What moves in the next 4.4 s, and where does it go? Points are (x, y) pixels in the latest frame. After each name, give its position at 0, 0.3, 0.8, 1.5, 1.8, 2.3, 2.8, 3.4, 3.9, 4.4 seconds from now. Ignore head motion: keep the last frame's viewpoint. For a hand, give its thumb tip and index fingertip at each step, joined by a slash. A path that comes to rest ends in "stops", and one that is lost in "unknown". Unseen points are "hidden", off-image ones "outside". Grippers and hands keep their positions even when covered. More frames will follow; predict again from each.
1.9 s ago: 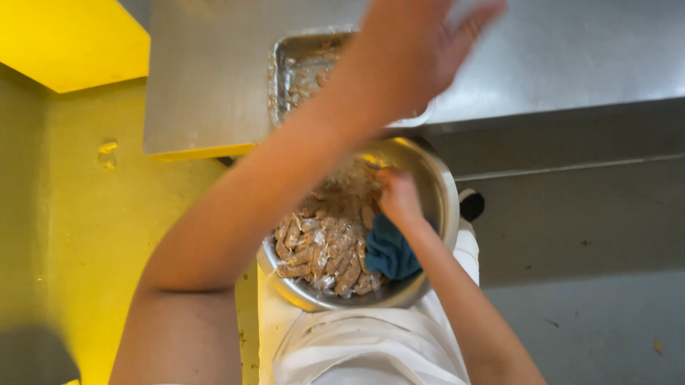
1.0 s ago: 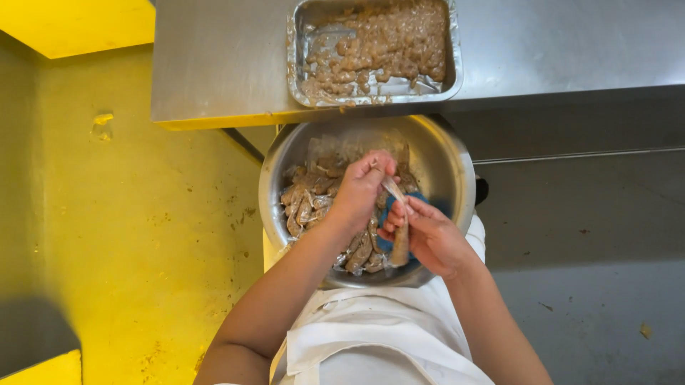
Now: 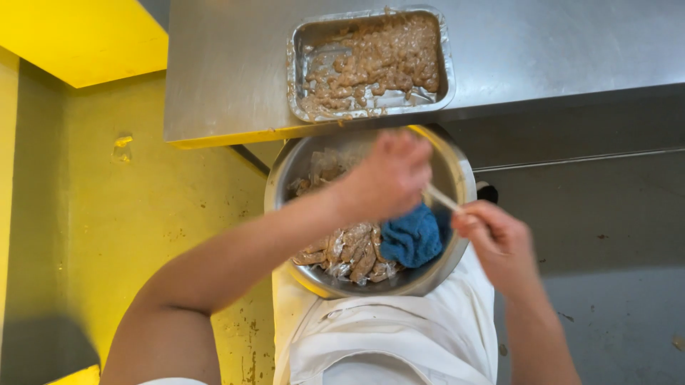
blue cloth: (411, 236) (411, 236) (411, 236) (411, 236) (411, 236) (411, 236) (411, 236) (411, 236) (372, 206) (355, 205)
plastic-wrapped sausage: (467, 227) (479, 239) (442, 233) (413, 226) (410, 234) (409, 243) (428, 250) (413, 247) (405, 243) hidden
left hand: (417, 187)/(416, 173) (317, 107)/(342, 56) (312, 148)/(325, 108) (403, 231)/(411, 229) (414, 221)/(415, 211) (410, 239)/(409, 235) (424, 244)/(422, 241) (413, 248)/(409, 239) (384, 217)/(382, 195) unknown
right hand: (463, 215)/(452, 227) (485, 216)/(471, 227) (431, 218)/(428, 222) (425, 224)/(422, 225) (416, 233)/(416, 228) (419, 235)/(422, 226) (423, 249)/(419, 243) (414, 245)/(410, 244) (419, 224)/(411, 223) (393, 170)/(399, 168)

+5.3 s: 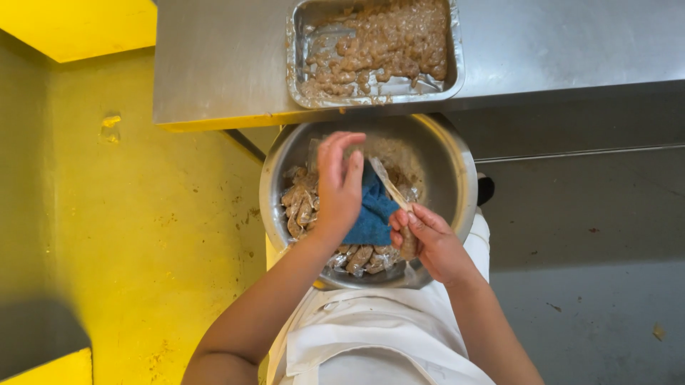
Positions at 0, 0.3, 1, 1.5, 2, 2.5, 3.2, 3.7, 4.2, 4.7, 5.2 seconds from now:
blue cloth: (370, 212) (370, 212) (370, 212) (370, 212) (370, 212) (370, 212) (370, 212) (370, 212) (365, 197) (401, 195) (411, 170)
plastic-wrapped sausage: (408, 238) (404, 231) (454, 231) (408, 216) (402, 236) (403, 244) (415, 232) (400, 251) (414, 252) (422, 224) (406, 207)
left hand: (373, 161)/(382, 150) (399, 215)/(398, 209) (297, 131)/(318, 82) (402, 211)/(408, 219) (398, 238)/(399, 237) (400, 247)/(401, 239) (411, 232)/(410, 227) (403, 238)/(408, 234) (390, 215)/(394, 207) (418, 183)/(418, 186) (405, 202)/(411, 192)
right hand: (408, 212)/(401, 219) (398, 216)/(392, 219) (444, 213)/(435, 216) (423, 196)/(418, 197) (406, 238)/(406, 232) (406, 244)/(410, 234) (418, 231)/(424, 222) (410, 238)/(412, 237) (418, 226)/(409, 226) (420, 205)/(414, 211) (419, 214)/(416, 212)

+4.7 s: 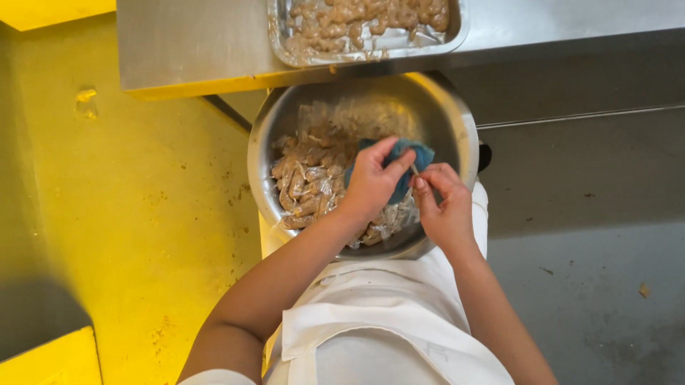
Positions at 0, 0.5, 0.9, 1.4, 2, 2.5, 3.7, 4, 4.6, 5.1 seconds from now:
blue cloth: (398, 164) (396, 135) stops
plastic-wrapped sausage: (420, 196) (402, 179) hidden hidden hidden hidden hidden hidden hidden hidden
plastic-wrapped sausage: hidden hidden (406, 185) (421, 202) (419, 218) (413, 205) (407, 184) (401, 199) (407, 209) (404, 213)
left hand: (416, 151)/(416, 155) (402, 172)/(407, 162) (455, 31)/outside (443, 171)/(449, 172) (377, 127)/(395, 118) (404, 206)/(402, 196) (410, 190)/(409, 169) (399, 200)/(401, 199) (402, 206)/(406, 199) (397, 211)/(396, 210)
right hand: (417, 176)/(411, 182) (416, 185)/(412, 184) (410, 196)/(409, 188) (422, 210)/(413, 187) (423, 191)/(413, 200) (411, 203)/(409, 206) (406, 190)/(406, 183) (405, 198)/(406, 191) (411, 206)/(417, 198) (408, 211)/(414, 206)

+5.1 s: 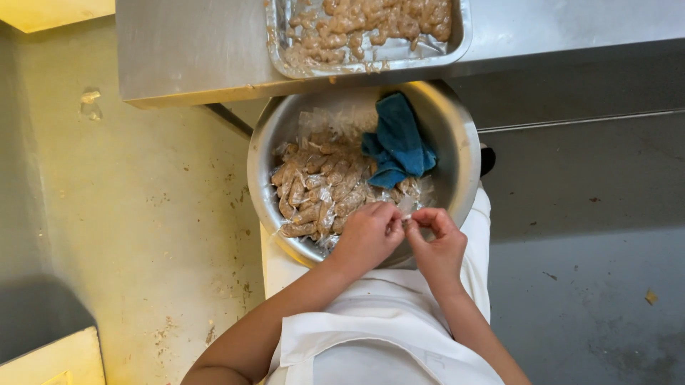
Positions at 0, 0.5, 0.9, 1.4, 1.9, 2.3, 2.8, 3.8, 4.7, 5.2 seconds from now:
blue cloth: (398, 142) (398, 142) (398, 142) (398, 153) (411, 175) stops
plastic-wrapped sausage: (406, 225) (408, 224) (411, 233) (431, 227) (425, 217) (433, 212) hidden hidden hidden hidden
plastic-wrapped sausage: hidden hidden hidden hidden hidden hidden hidden (388, 218) (388, 223) (398, 230)
left hand: (398, 223)/(397, 222) (401, 221)/(404, 217) (409, 205)/(413, 206) (413, 199)/(417, 178) (429, 179)/(433, 171) (435, 219)/(443, 176) (533, 61)/(492, 78) (397, 181)/(409, 196) (321, 136)/(339, 130) (386, 218)/(386, 213)
right hand: (409, 222)/(416, 218) (410, 224)/(412, 222) (427, 210)/(422, 211) (440, 208)/(431, 210) (424, 203)/(420, 209) (446, 213)/(443, 208) (411, 218)/(407, 209) (396, 206)/(387, 193) (391, 197)/(381, 203) (403, 215)/(399, 217)

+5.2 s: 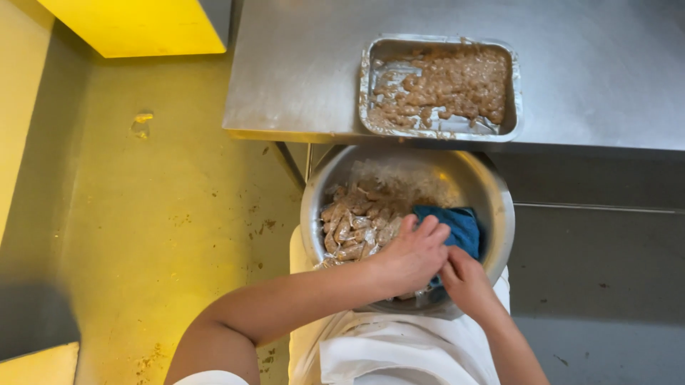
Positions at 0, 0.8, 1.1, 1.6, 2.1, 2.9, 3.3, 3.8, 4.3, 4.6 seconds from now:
blue cloth: (452, 231) (452, 231) (452, 231) (452, 231) (452, 231) (452, 231) (457, 229) (481, 236) (494, 252) (502, 256)
plastic-wrapped sausage: (442, 273) (488, 264) (434, 237) (436, 259) (447, 258) (452, 269) (475, 280) (468, 278) (478, 280) (492, 253)
left hand: (438, 259)/(438, 254) (367, 161)/(390, 128) (447, 220)/(447, 231) (441, 234)/(441, 246) (454, 250)/(458, 249) (453, 261)/(451, 260) (450, 264)/(454, 252) (471, 250)/(472, 259) (463, 240)/(469, 239) (493, 254)/(501, 242)
right hand: (444, 260)/(440, 262) (479, 247)/(470, 248) (438, 231)/(440, 239) (450, 244)/(447, 243) (452, 249)/(447, 246) (450, 265)/(449, 259) (487, 260)/(475, 258) (465, 266)/(459, 266) (478, 271)/(470, 273) (502, 258)/(498, 248)

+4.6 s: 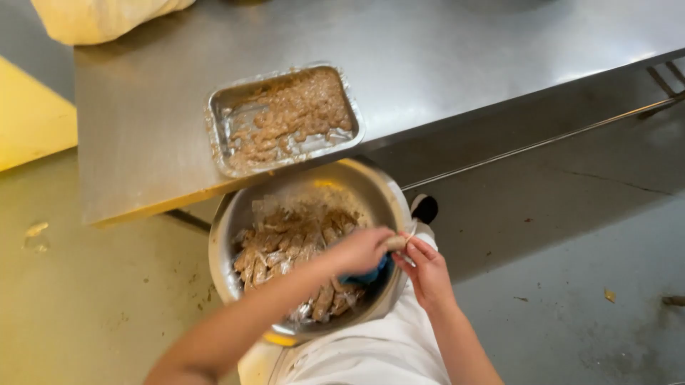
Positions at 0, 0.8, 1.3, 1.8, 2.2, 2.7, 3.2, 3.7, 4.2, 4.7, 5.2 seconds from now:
blue cloth: (364, 273) (364, 273) (350, 256) (341, 254) stops
plastic-wrapped sausage: hidden hidden hidden (350, 259) (334, 268) (368, 265) (355, 261) (355, 275) (377, 259) (360, 260) (360, 244)
left hand: (390, 246)/(395, 232) (344, 236)/(342, 234) (324, 241)/(326, 240) (344, 245)/(339, 226) (326, 240)/(333, 255) (312, 276)/(313, 275) (322, 276)/(322, 279) (346, 254)/(351, 255) (358, 287)/(358, 284) (358, 240)/(366, 253) (371, 260)/(377, 275)
right hand: (407, 244)/(402, 236) (374, 262)/(366, 253) (356, 277)/(361, 272) (355, 244)/(345, 250) (343, 264)/(340, 267) (365, 256)/(361, 268) (377, 252)/(373, 253) (371, 251)/(367, 250) (381, 253)/(373, 258) (364, 258)/(357, 262) (379, 239)/(371, 235)

